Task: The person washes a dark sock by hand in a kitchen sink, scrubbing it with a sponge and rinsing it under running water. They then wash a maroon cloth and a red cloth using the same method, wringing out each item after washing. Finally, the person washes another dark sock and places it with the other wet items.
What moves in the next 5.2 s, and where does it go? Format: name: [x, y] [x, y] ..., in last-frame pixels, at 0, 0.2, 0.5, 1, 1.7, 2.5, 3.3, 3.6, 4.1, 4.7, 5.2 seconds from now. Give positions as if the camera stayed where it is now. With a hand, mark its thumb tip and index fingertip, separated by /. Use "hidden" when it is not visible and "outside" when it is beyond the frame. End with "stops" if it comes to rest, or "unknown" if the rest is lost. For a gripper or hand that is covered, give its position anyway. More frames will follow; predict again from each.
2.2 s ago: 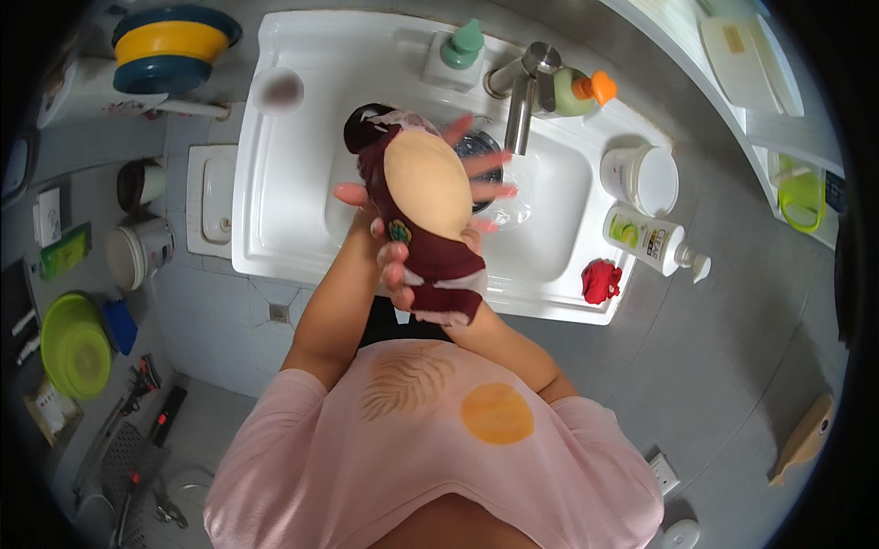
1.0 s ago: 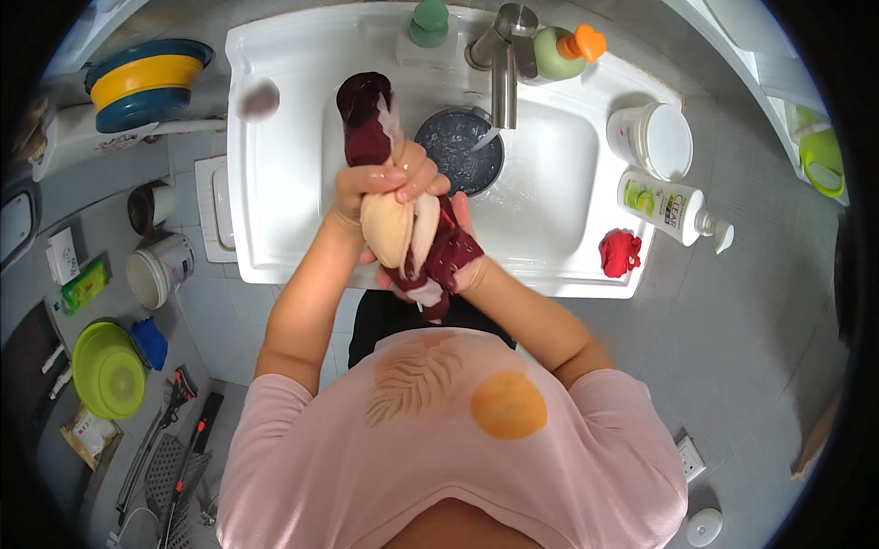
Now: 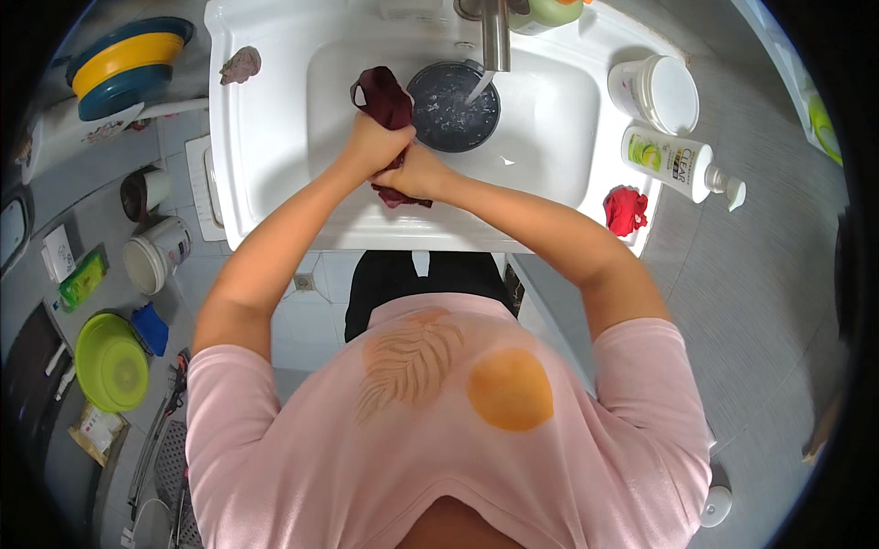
maroon bra with beige cups: [389, 132] [382, 145] [347, 207] [284, 249] [244, 274] [229, 325] [228, 324] [225, 326] [227, 320] [227, 329] [232, 329]
left hand: [408, 128]/[399, 123] [400, 118]/[398, 122] [306, 116]/[362, 72] [399, 116]/[410, 125] [235, 258]/[255, 227] [216, 321]/[225, 295] [213, 318]/[222, 295] [212, 321]/[222, 294] [216, 317]/[224, 291] [221, 326]/[229, 303] [231, 327]/[241, 302]
right hand: [369, 179]/[381, 164] [372, 169]/[381, 176] [387, 181]/[345, 227] [421, 228]/[361, 244] [468, 101]/[456, 110] [305, 217]/[293, 211] [301, 193]/[278, 184] [446, 104]/[446, 96] [319, 201]/[297, 202] [271, 216]/[250, 213] [431, 93]/[431, 83]

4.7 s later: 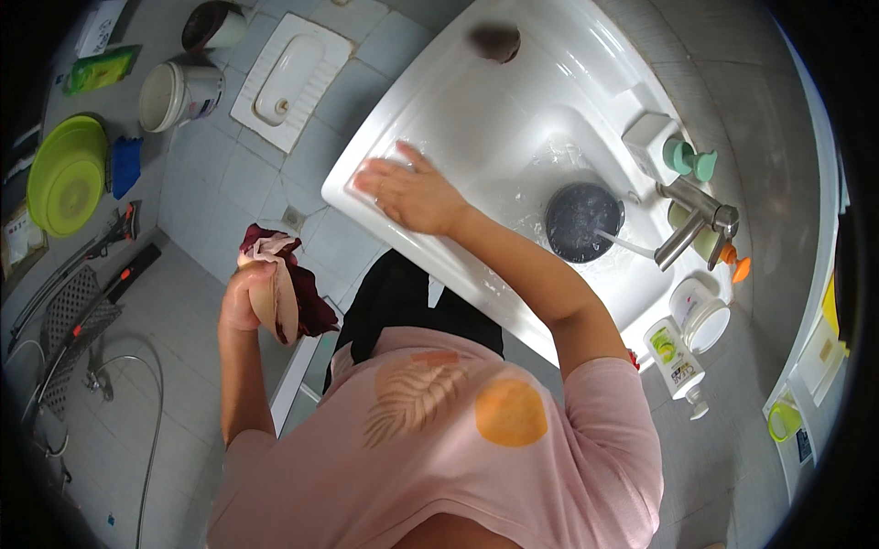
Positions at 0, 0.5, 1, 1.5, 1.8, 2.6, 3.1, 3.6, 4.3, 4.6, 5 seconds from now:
maroon bra with beige cups: [284, 285] [289, 289] [283, 294] [286, 290] [285, 263] [420, 176] [463, 227] [450, 221] stops
bright red cloth: [633, 360] [633, 360] [633, 360] [633, 360] [633, 360] [633, 360] [633, 360] [635, 325] [612, 319] [612, 329] [570, 360]
left hand: [264, 267]/[280, 242] [275, 276]/[292, 249] [280, 277]/[296, 255] [281, 281]/[297, 256] [300, 254]/[306, 221] [420, 223]/[454, 183] [469, 253]/[486, 237] [599, 317]/[591, 313] [609, 305]/[618, 283] [576, 307]/[584, 299] [526, 357]/[529, 333]
right hand: [392, 193]/[373, 172] [577, 198]/[581, 190] [478, 228]/[467, 211] [349, 218]/[330, 206] [354, 151]/[354, 143] [666, 285]/[682, 276] [638, 335]/[653, 330] [606, 364]/[622, 361] [641, 330]/[639, 322] [633, 344]/[639, 323] [584, 391]/[581, 378]

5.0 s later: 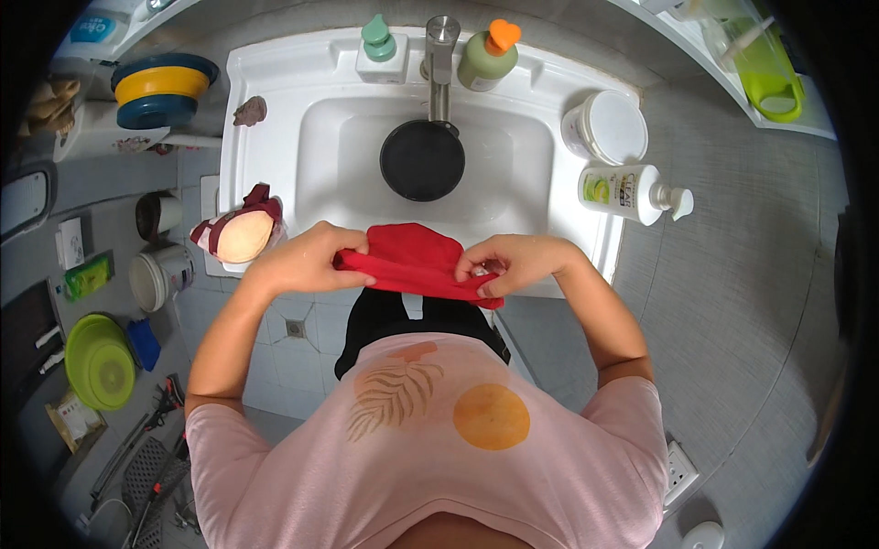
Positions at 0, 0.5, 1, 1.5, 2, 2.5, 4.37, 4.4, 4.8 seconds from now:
bright red cloth: [415, 262] [415, 204] [432, 145] [427, 161] [439, 143] [430, 181] [384, 141] [370, 142] [390, 203]
left hand: [361, 284]/[350, 263] [306, 193]/[315, 175] [378, 160]/[380, 155] [417, 172]/[419, 174] [352, 155]/[345, 153] [323, 180]/[317, 172] [343, 95]/[351, 79] [348, 98]/[358, 81] [367, 180]/[372, 161]
right hand: [485, 288]/[465, 277] [497, 224]/[485, 207] [473, 148]/[473, 137] [424, 181]/[427, 181] [536, 151]/[540, 142] [565, 179]/[570, 164] [400, 196]/[398, 178] [390, 204]/[388, 182] [408, 180]/[410, 171]

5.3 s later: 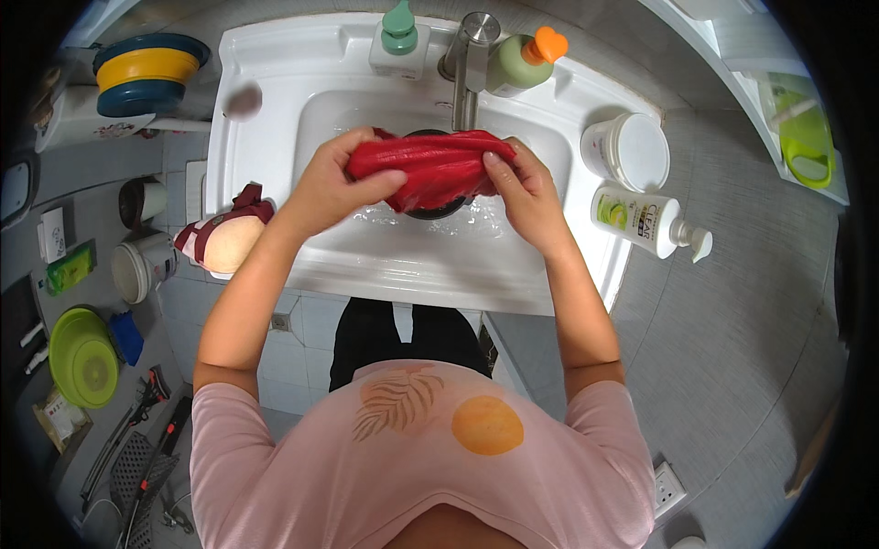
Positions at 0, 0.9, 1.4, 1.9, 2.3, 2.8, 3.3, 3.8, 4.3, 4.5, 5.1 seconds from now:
bright red cloth: [433, 169] [435, 187] [438, 190] [415, 168] [426, 183] [425, 194] [420, 167] [390, 181] [391, 155] [404, 150] [407, 159]
left hand: [382, 162]/[378, 165] [414, 150]/[413, 156] [412, 149]/[420, 157] [419, 155]/[432, 152] [413, 164]/[425, 161] [407, 160]/[398, 152] [414, 172]/[422, 157] [346, 157]/[369, 143] [399, 160]/[388, 157] [407, 147]/[397, 151] [409, 152]/[413, 148]
right hand: [489, 155]/[476, 156] [436, 153]/[440, 151] [432, 146]/[438, 152] [396, 158]/[410, 161] [432, 144]/[431, 153] [422, 157]/[427, 146] [431, 139]/[423, 144] [435, 195]/[431, 170] [409, 177]/[406, 149] [419, 171]/[416, 150] [401, 142]/[409, 142]

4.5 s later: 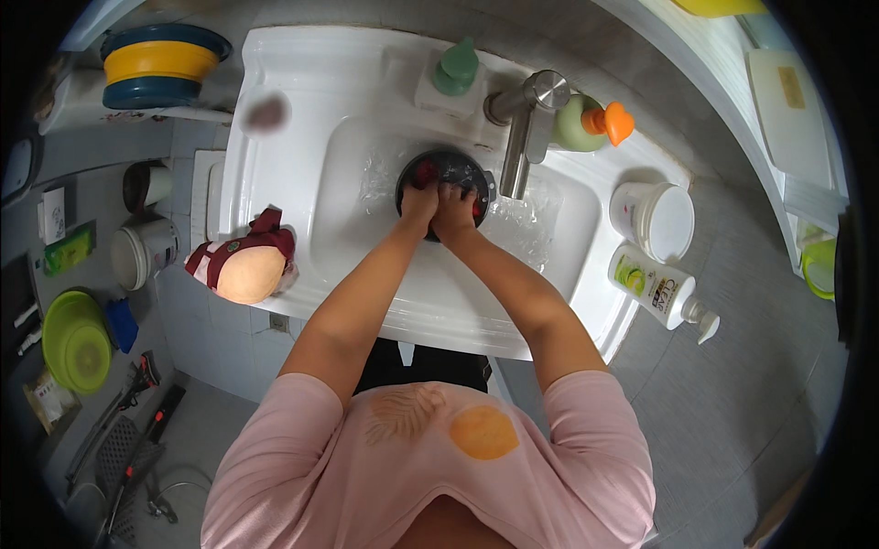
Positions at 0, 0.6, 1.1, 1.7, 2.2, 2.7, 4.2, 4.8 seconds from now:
bright red cloth: [429, 180] [434, 198] [446, 195] [444, 220] [437, 217] [441, 210] [385, 223] [386, 263]
small black pot: [442, 192] [442, 192] [442, 192] [442, 192] [434, 224] [430, 200] stops
left hand: [433, 178]/[421, 179] [436, 189]/[440, 184] [441, 192]/[431, 186] [438, 204]/[437, 203] [426, 240]/[427, 203] [429, 229]/[425, 203] [382, 156]/[407, 175] [429, 183]/[400, 243]
right hand: [441, 204]/[440, 182] [432, 182]/[440, 182] [456, 219]/[452, 193] [447, 206]/[455, 198] [447, 237]/[440, 196] [465, 227]/[450, 203] [383, 247]/[388, 261] [378, 298]/[409, 308]

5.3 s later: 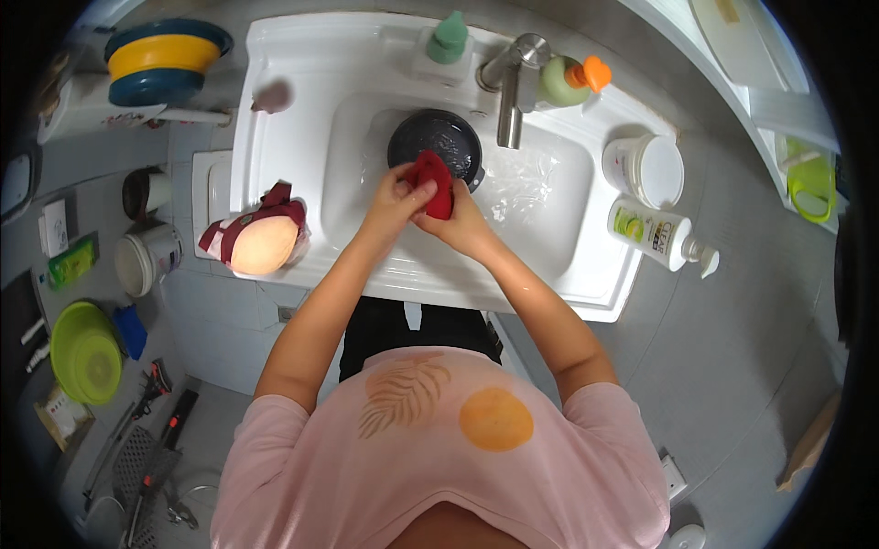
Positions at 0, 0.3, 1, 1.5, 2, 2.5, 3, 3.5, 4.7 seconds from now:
bright red cloth: [433, 185] [392, 205] [260, 254] [271, 255] [254, 259] stops
gray-brown sock: [272, 96] [272, 96] [272, 96] [272, 96] [292, 157] [411, 186] [439, 165] [456, 178] [457, 183]
small black pot: [435, 152] [435, 152] [435, 152] [435, 152] [435, 152] [435, 152] [435, 152] [441, 181] [430, 155]
left hand: [421, 176]/[416, 165] [362, 202]/[372, 178] [228, 281]/[217, 242] [271, 283]/[255, 246] [261, 190]/[272, 174] [376, 155]/[384, 153] [390, 204]/[391, 195] [408, 198]/[395, 181] [453, 188]/[460, 172]
right hand: [418, 214]/[433, 190] [404, 223]/[402, 195] [279, 253]/[253, 236] [279, 158]/[275, 132] [326, 146]/[306, 132] [464, 209]/[461, 185] [444, 181]/[447, 173] [463, 188]/[467, 179] [459, 206]/[446, 178]

